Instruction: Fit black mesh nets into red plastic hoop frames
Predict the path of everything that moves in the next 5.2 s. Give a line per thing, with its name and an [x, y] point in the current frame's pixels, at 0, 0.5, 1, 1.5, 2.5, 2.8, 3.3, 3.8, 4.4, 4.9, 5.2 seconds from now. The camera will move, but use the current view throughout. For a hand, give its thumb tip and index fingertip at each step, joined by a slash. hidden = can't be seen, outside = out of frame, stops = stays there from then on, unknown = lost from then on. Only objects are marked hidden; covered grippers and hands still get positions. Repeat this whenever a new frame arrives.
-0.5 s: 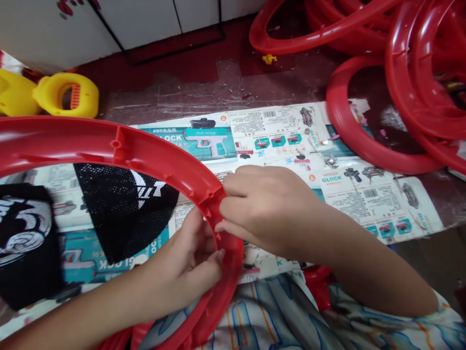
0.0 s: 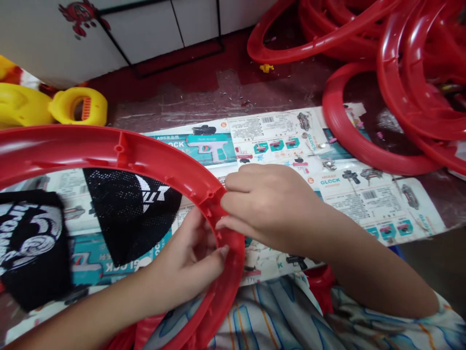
red plastic hoop frame: [106, 251] [91, 259] [95, 255] [100, 255] [96, 251] [78, 254] [71, 237] [89, 254] [90, 257] [93, 248] [97, 239]
left hand: [231, 243]/[228, 213] [224, 257]/[228, 220] [223, 265]/[234, 227] [228, 267]/[238, 232] [220, 282]/[245, 225] [197, 305]/[229, 240] [208, 314]/[240, 220] [204, 280]/[226, 209] [206, 282]/[227, 212] [205, 282]/[226, 218] [206, 287]/[227, 224]
right hand: [224, 209]/[234, 213] [218, 210]/[231, 227] [215, 212]/[222, 226] [215, 210]/[227, 224] [221, 212]/[232, 223] [221, 222]/[253, 230] [244, 207]/[264, 214] [214, 222]/[228, 233] [212, 225]/[227, 237] [211, 231]/[224, 245] [213, 232]/[221, 247]

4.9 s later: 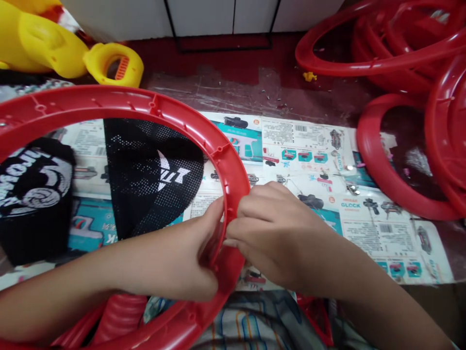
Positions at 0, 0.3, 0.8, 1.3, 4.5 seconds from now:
red plastic hoop frame: [109, 222] [114, 213] [119, 210] [124, 221] [130, 219]
left hand: [212, 282]/[240, 219] [212, 288]/[240, 226] [209, 294]/[241, 227] [230, 263]/[248, 221] [228, 275]/[242, 241]
right hand: [234, 232]/[243, 249] [234, 233]/[238, 251] [234, 235]/[243, 252] [243, 226]/[258, 245] [251, 226]/[272, 251]

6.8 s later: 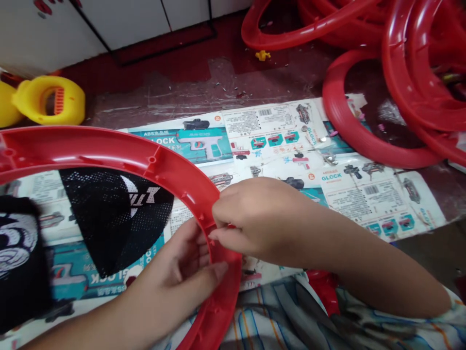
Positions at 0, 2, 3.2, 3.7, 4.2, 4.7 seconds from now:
red plastic hoop frame: [102, 253] [54, 267] [69, 277] [82, 264] [75, 271] [63, 270]
right hand: [223, 228]/[236, 235] [204, 203]/[217, 219] [215, 198]/[225, 212] [207, 217]/[221, 223] [206, 213]/[227, 223] [209, 203]/[222, 211]

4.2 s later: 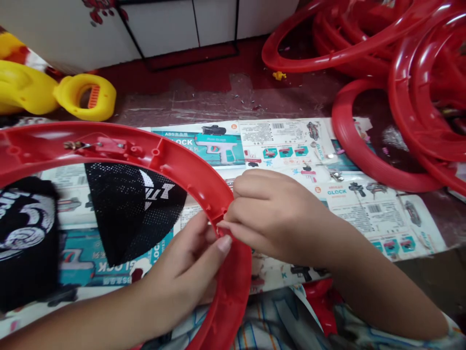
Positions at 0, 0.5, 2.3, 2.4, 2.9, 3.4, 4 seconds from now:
red plastic hoop frame: [109, 253] [95, 252] [103, 257] [97, 256] [104, 253] [107, 251] [103, 252]
right hand: [225, 214]/[241, 226] [229, 205]/[236, 214] [218, 217]/[225, 221] [224, 211]/[232, 221] [224, 222]/[232, 234] [225, 212]/[240, 219] [222, 218]/[225, 227]

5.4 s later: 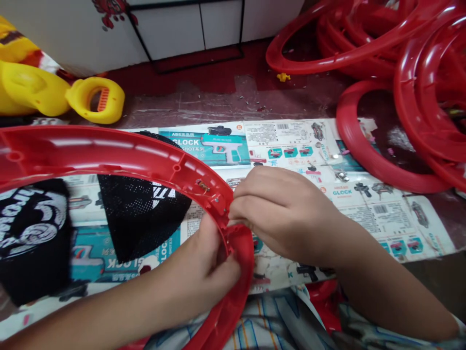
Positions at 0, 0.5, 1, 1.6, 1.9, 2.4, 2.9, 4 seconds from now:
red plastic hoop frame: [111, 253] [111, 252] [112, 258] [110, 256] [110, 255] [60, 277] [43, 300] [276, 207]
black mesh net with white logo: [142, 204] [142, 204] [142, 204] [142, 204] [142, 204] [142, 204] [142, 204] [93, 169]
left hand: [240, 248]/[242, 224] [242, 242]/[245, 217] [231, 219]/[220, 213] [236, 243]/[225, 222] [234, 231]/[226, 213] [231, 221]/[216, 203] [235, 214]/[222, 199] [136, 192]/[141, 186]
right hand: [238, 202]/[236, 216] [230, 200]/[229, 208] [224, 202]/[224, 208] [223, 240]/[240, 257] [229, 213]/[230, 222] [235, 223]/[218, 223] [244, 246]/[219, 249] [323, 109]/[323, 113]

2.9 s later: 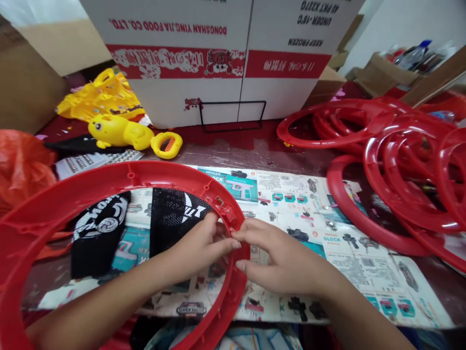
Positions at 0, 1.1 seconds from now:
red plastic hoop frame: [120, 267] [270, 242]
black mesh net with white logo: [178, 214] [162, 190]
left hand: [239, 239]/[230, 226] [168, 210]/[171, 207]
right hand: [244, 261]/[227, 259] [303, 178]/[304, 179]

